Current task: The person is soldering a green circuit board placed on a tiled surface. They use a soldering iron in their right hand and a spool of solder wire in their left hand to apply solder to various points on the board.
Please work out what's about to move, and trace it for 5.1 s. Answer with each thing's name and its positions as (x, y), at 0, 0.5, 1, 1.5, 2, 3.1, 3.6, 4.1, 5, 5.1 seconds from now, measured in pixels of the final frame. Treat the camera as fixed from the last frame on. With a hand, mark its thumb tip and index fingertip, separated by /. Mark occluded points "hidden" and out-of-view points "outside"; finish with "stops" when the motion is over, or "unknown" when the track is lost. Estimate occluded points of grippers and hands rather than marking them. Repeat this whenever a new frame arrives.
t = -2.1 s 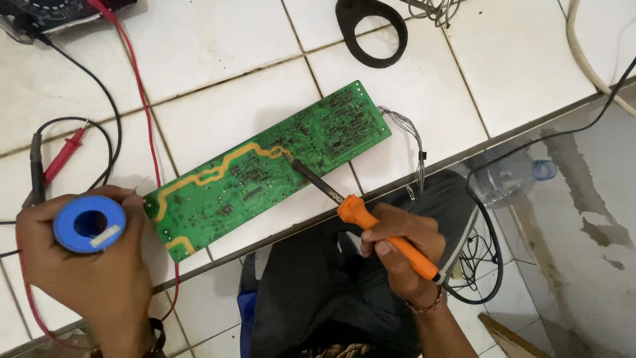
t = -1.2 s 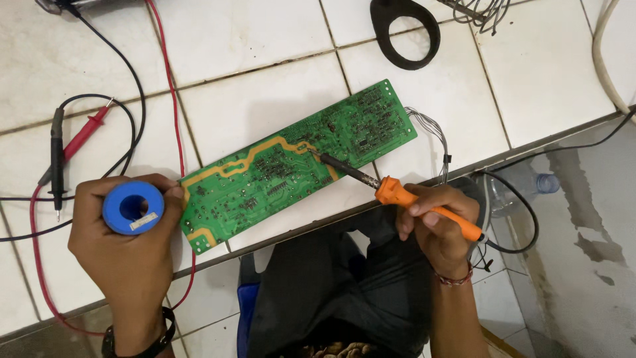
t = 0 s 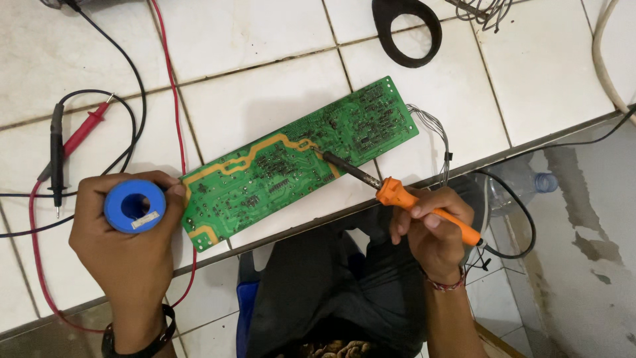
blue spool of solder wire: (134, 207) (135, 207) (135, 207) (134, 206) (133, 206) (143, 208) (143, 208) (228, 203) (290, 165) (290, 165)
left hand: (180, 185)/(144, 189) (180, 185)/(141, 189) (181, 183)/(142, 189) (181, 183)/(144, 189) (181, 184)/(141, 190) (182, 185)/(149, 188) (180, 186)/(147, 190) (235, 191)/(213, 167) (273, 186)/(285, 130) (275, 182)/(287, 128)
right hand: (428, 216)/(415, 216) (429, 227)/(414, 226) (423, 226)/(408, 227) (427, 227)/(413, 230) (428, 224)/(415, 229) (436, 204)/(425, 211) stops

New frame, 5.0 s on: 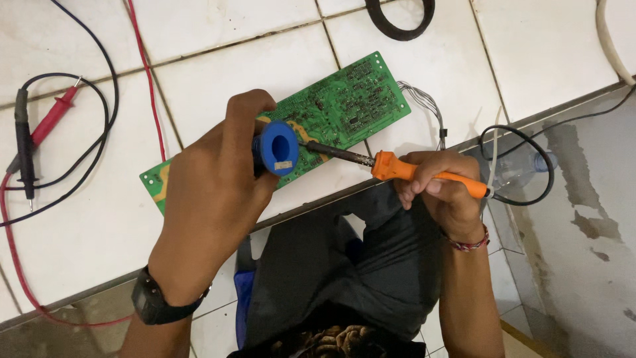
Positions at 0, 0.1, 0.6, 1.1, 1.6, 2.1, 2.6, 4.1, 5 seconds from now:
orange soldering iron: (386, 166) (386, 167) (385, 165) (386, 166) (385, 166) (403, 156) (390, 184) stops
blue spool of solder wire: (274, 149) (275, 149) (241, 148) (17, 184) (28, 190) (16, 186) (198, 205) (272, 152) (63, 182)
left hand: (258, 172)/(267, 112) (260, 168)/(269, 109) (249, 161)/(230, 106) (85, 164)/(74, 180) (95, 165)/(42, 184) (96, 181)/(77, 195) (226, 196)/(171, 181) (267, 171)/(257, 119) (110, 159)/(45, 166)
right hand: (428, 186)/(418, 191) (428, 185)/(416, 190) (426, 184)/(416, 189) (428, 184)/(416, 189) (429, 186)/(416, 191) (445, 179)/(436, 182) (431, 209)/(418, 212) (421, 203)/(408, 209) (430, 206)/(415, 209)

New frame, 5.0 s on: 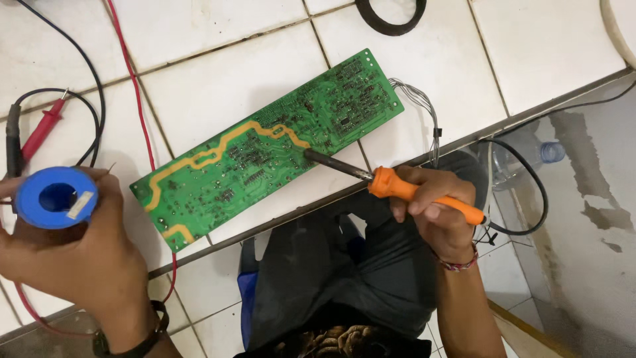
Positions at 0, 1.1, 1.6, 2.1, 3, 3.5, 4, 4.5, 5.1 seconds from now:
orange soldering iron: (384, 183) (373, 231) (395, 219) (400, 223) (303, 272) (299, 272) (293, 279) (296, 276) (305, 261)
blue spool of solder wire: (57, 199) (286, 296) (309, 286) (293, 314) (156, 290) (144, 295) (138, 297) stops
left hand: (104, 173)/(37, 184) (329, 293)/(275, 275) (344, 301)/(301, 263) (334, 312)/(294, 293) (198, 260)/(134, 271) (190, 261)/(124, 279) (185, 259)/(118, 278) (183, 260)/(117, 283) (183, 260)/(115, 284)
right hand: (428, 209)/(413, 212) (334, 294)/(381, 293) (348, 277)/(398, 275) (350, 289)/(407, 282) (333, 305)/(314, 288) (326, 306)/(311, 293) (312, 316)/(300, 311) (314, 314)/(307, 315) (335, 297)/(325, 298)

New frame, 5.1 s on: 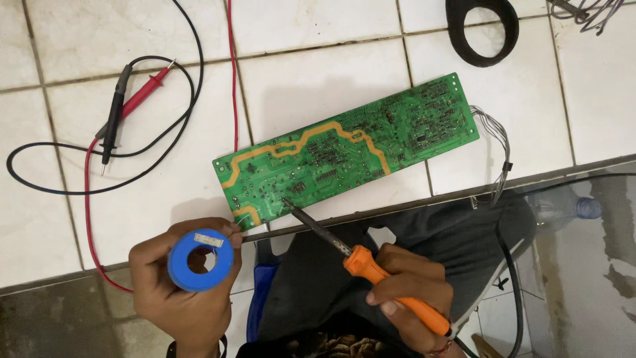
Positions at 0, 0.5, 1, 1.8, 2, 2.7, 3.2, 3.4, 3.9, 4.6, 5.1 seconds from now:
orange soldering iron: (359, 262) (369, 266) (362, 268) (357, 274) (357, 276) (348, 280) (350, 280) (349, 280) (349, 280) (342, 286) (349, 283)
blue spool of solder wire: (201, 261) (203, 259) (202, 263) (201, 262) (201, 262) (218, 264) (244, 255) (244, 254) (246, 251) (182, 238) (183, 235)
left hand: (245, 233)/(189, 241) (244, 232)/(193, 240) (247, 238)/(190, 242) (244, 236)/(192, 242) (246, 235)/(192, 244) (255, 242)/(203, 246) (261, 234)/(240, 233) (262, 234)/(238, 234) (260, 232)/(247, 231) (225, 222)/(173, 220) (224, 219)/(175, 219)
right hand: (385, 303)/(371, 301) (395, 310)/(378, 305) (385, 308)/(368, 307) (379, 314)/(363, 314) (377, 316)/(363, 317) (361, 322)/(351, 321) (362, 321)/(351, 319) (363, 320)/(355, 321) (362, 320)/(352, 320) (350, 323)/(342, 324) (358, 323)/(345, 323)

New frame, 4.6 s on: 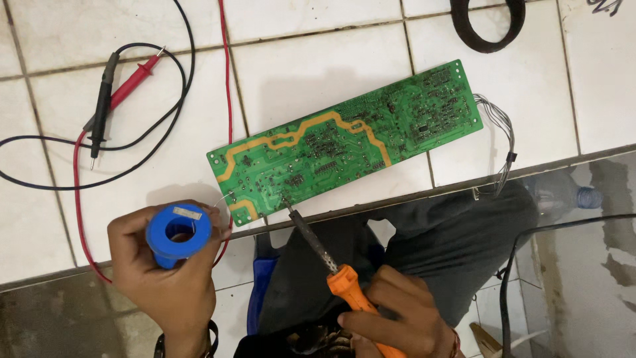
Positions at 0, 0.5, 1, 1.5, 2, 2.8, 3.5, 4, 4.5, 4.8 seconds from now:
orange soldering iron: (343, 280) (349, 278) (345, 279) (345, 281) (343, 282) (355, 272) (363, 268) (350, 277) (338, 287) (339, 287)
blue spool of solder wire: (178, 234) (179, 231) (195, 238) (191, 240) stops
left hand: (223, 217)/(169, 216) (222, 214)/(170, 214) (238, 225)/(194, 214) (236, 229)/(187, 220) (236, 229)/(186, 221) (234, 231)/(181, 226) stops
right hand: (351, 318)/(343, 319) (360, 319)/(346, 318) (352, 312)/(339, 317) (347, 318)/(333, 319) (344, 321)/(335, 318) (370, 310)/(360, 312) (386, 309)/(377, 305) (361, 309)/(351, 320) (331, 317)/(338, 329) (347, 313)/(336, 333)

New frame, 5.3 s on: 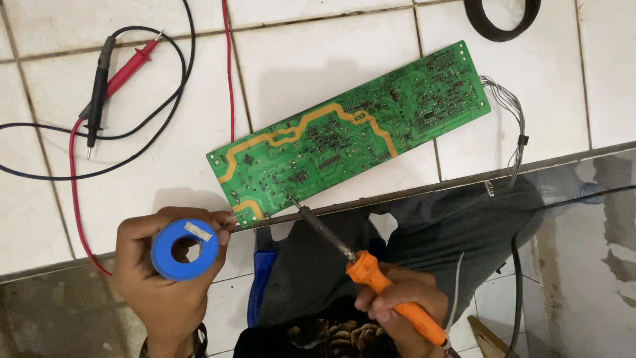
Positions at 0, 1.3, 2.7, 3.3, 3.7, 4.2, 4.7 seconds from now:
orange soldering iron: (363, 267) (350, 272) (348, 275) stops
blue spool of solder wire: (185, 250) (232, 255) (256, 230) (212, 240) (190, 243) (186, 227) (175, 222)
left hand: (233, 231)/(180, 232) (253, 233)/(226, 228) (270, 223)/(256, 203) (243, 213)/(205, 213) (232, 217)/(178, 227) (220, 209)/(172, 210) (209, 202)/(146, 205)
right hand: (381, 306)/(376, 304) (356, 311)/(340, 316) (359, 320)/(341, 316) (350, 322)/(337, 303) (356, 315)/(365, 301) (360, 321)/(356, 309) (354, 322)/(350, 313)

